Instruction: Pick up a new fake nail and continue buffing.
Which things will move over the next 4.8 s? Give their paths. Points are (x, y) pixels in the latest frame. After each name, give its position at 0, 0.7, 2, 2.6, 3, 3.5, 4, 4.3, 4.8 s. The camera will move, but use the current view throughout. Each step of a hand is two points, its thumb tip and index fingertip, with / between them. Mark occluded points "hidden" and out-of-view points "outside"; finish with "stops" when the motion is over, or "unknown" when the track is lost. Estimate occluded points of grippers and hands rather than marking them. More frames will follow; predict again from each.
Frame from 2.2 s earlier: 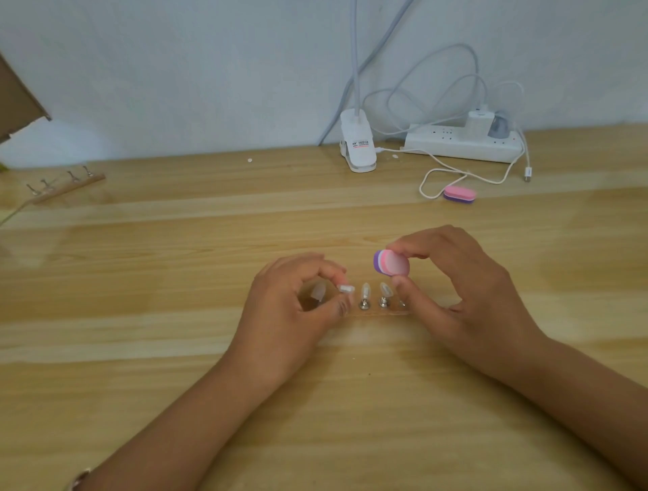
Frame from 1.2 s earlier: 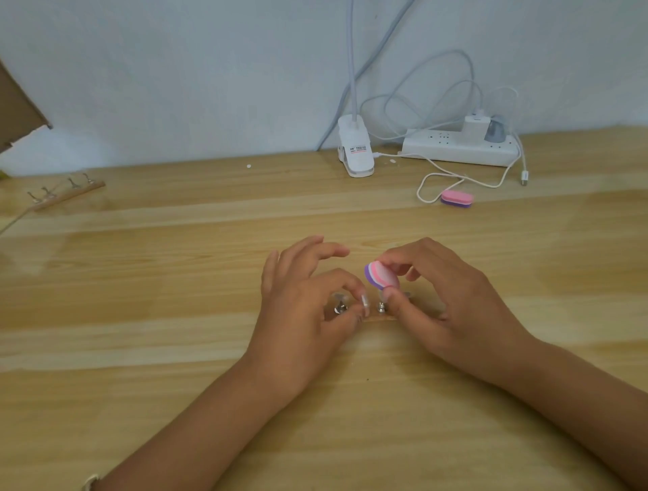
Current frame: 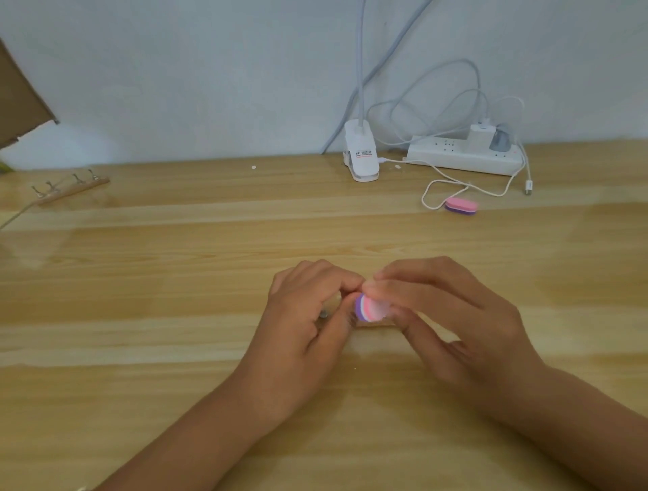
pink and purple nail buffer: (372, 308) (382, 295) (364, 322) (378, 309) (374, 310) (380, 305) (379, 297) (375, 308) (378, 302)
left hand: (365, 294)/(374, 298) (364, 296)/(369, 302) (379, 302)/(382, 300) (372, 298)/(377, 301) (360, 294)/(367, 294) (364, 290)/(372, 293) (359, 291)/(372, 291) (354, 289)/(366, 287) (363, 292)/(372, 291)
right hand: (396, 297)/(374, 277) (405, 288)/(385, 267) (399, 302)/(369, 284) (410, 287)/(380, 276) (404, 294)/(376, 279) (406, 292)/(385, 274) (405, 293)/(387, 267) (404, 293)/(380, 275) (407, 290)/(384, 271)

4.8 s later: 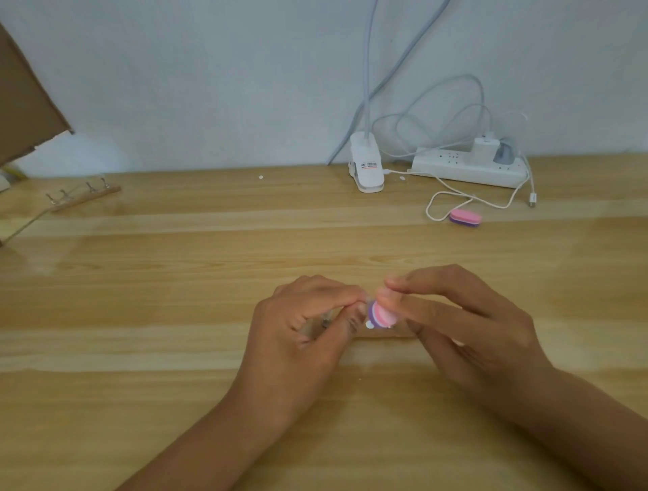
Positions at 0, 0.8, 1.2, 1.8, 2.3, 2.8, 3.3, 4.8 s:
pink and purple nail buffer: (383, 314) (378, 316) (378, 324) (396, 301) (393, 307) (392, 309) (382, 325) (388, 311)
clear fake nail on metal peg: (369, 303) (365, 303) (364, 301) (368, 297) (375, 311) (374, 317) hidden hidden
left hand: (368, 304)/(377, 303) (365, 305)/(373, 303) (361, 303)/(373, 306) (366, 296)/(378, 302) (373, 312)/(386, 327) (377, 314)/(385, 333) (375, 312)/(384, 340) (369, 312)/(387, 339)
right hand: (411, 303)/(389, 283) (408, 304)/(376, 289) (406, 312)/(384, 296) (411, 297)/(404, 275) (412, 301)/(398, 287) (413, 300)/(393, 290) (409, 306)/(386, 293) (417, 294)/(394, 284)

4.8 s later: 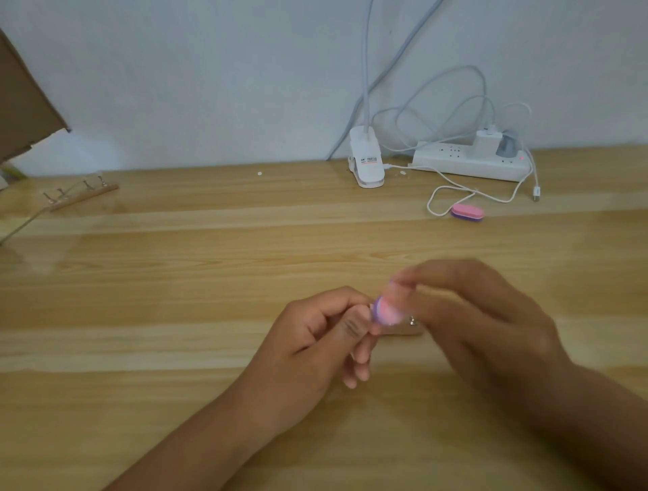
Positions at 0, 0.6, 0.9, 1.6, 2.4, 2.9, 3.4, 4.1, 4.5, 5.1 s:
pink and purple nail buffer: (389, 309) (373, 337) (376, 325) (386, 308) (373, 333) (371, 334) (383, 314) (394, 303) (395, 298) (409, 285)
clear fake nail on metal peg: hidden hidden hidden hidden hidden (370, 299) (369, 300) (373, 304) (379, 310) (371, 303)
left hand: (369, 310)/(387, 337) (377, 315)/(393, 334) (381, 320)/(392, 331) (375, 315)/(382, 314) (380, 314)/(380, 308) (367, 311)/(378, 309) (369, 311)/(378, 312) (372, 307)/(384, 317) (379, 310)/(394, 322) (364, 300)/(370, 335)
right hand: (418, 291)/(394, 280) (404, 309)/(377, 299) (409, 304)/(381, 290) (419, 298)/(389, 283) (408, 311)/(378, 301) (406, 311)/(380, 299) (416, 302)/(390, 286) (421, 296)/(401, 276) (416, 294)/(399, 273) (436, 279)/(411, 263)

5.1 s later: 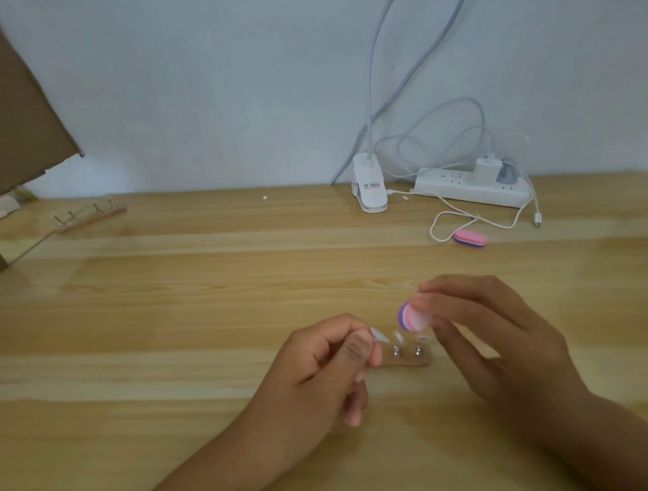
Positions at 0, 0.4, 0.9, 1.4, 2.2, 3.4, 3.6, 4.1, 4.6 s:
pink and purple nail buffer: (414, 316) (411, 323) (390, 368) (412, 320) (373, 365) (373, 354) (374, 351) (388, 342) (391, 335)
left hand: (370, 331)/(376, 368) (376, 337)/(380, 377) (381, 340)/(379, 385) (376, 348)/(387, 373) (390, 352)/(391, 346) (390, 350)/(384, 342) (392, 349)/(386, 343) (384, 348)/(380, 341) (376, 346)/(379, 340)
right hand: (442, 310)/(417, 294) (435, 317)/(406, 300) (415, 347)/(392, 337) (430, 313)/(407, 303) (412, 346)/(377, 332) (401, 345)/(380, 325) (402, 345)/(379, 321) (415, 336)/(392, 316) (410, 336)/(397, 312)

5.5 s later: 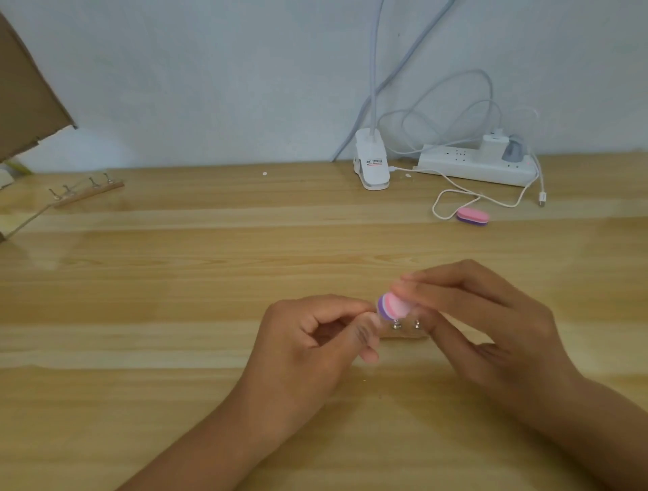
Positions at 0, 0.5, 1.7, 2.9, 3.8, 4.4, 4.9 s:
pink and purple nail buffer: (394, 306) (388, 310) (391, 305) (399, 320) (414, 264) (409, 269) (402, 278)
clear fake nail on metal peg: hidden hidden hidden (379, 315) (390, 303) (380, 315) (371, 320)
left hand: (388, 318)/(392, 324) (381, 312)/(392, 322) (376, 319)/(390, 308) (374, 310)/(379, 349) (399, 309)/(400, 311) (391, 331)/(388, 313) (361, 324)/(357, 311)
right hand: (421, 307)/(403, 280) (422, 306)/(402, 282) (419, 296)/(389, 284) (405, 313)/(379, 305) (431, 268)/(416, 250) (423, 275)/(409, 253) (416, 288)/(402, 266)

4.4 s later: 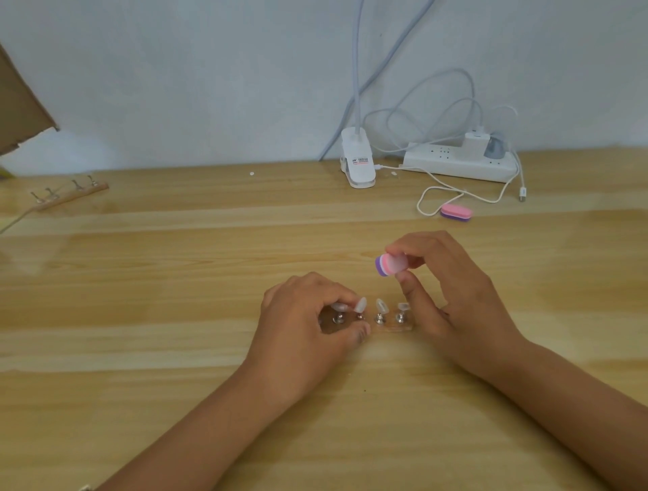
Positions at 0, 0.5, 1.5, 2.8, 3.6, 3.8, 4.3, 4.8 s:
pink and purple nail buffer: (392, 264) (385, 273) (383, 273) (395, 268) (375, 305) (368, 314) (369, 321) (355, 329)
clear fake nail on metal peg: (382, 311) (382, 311) (374, 319) (337, 284) hidden hidden hidden hidden
left hand: (374, 325)/(372, 307) (346, 319)/(341, 306) (370, 325)/(377, 322) (342, 288)/(363, 298) (358, 307)/(371, 314) (363, 308)/(378, 311) (356, 311)/(372, 312) (358, 314)/(376, 315)
right hand: (405, 270)/(392, 249) (398, 282)/(385, 261) (391, 284)/(382, 263) (405, 275)/(391, 257) (397, 297)/(373, 278) (391, 301)/(368, 280) (391, 308)/(367, 289) (382, 310)/(361, 292)

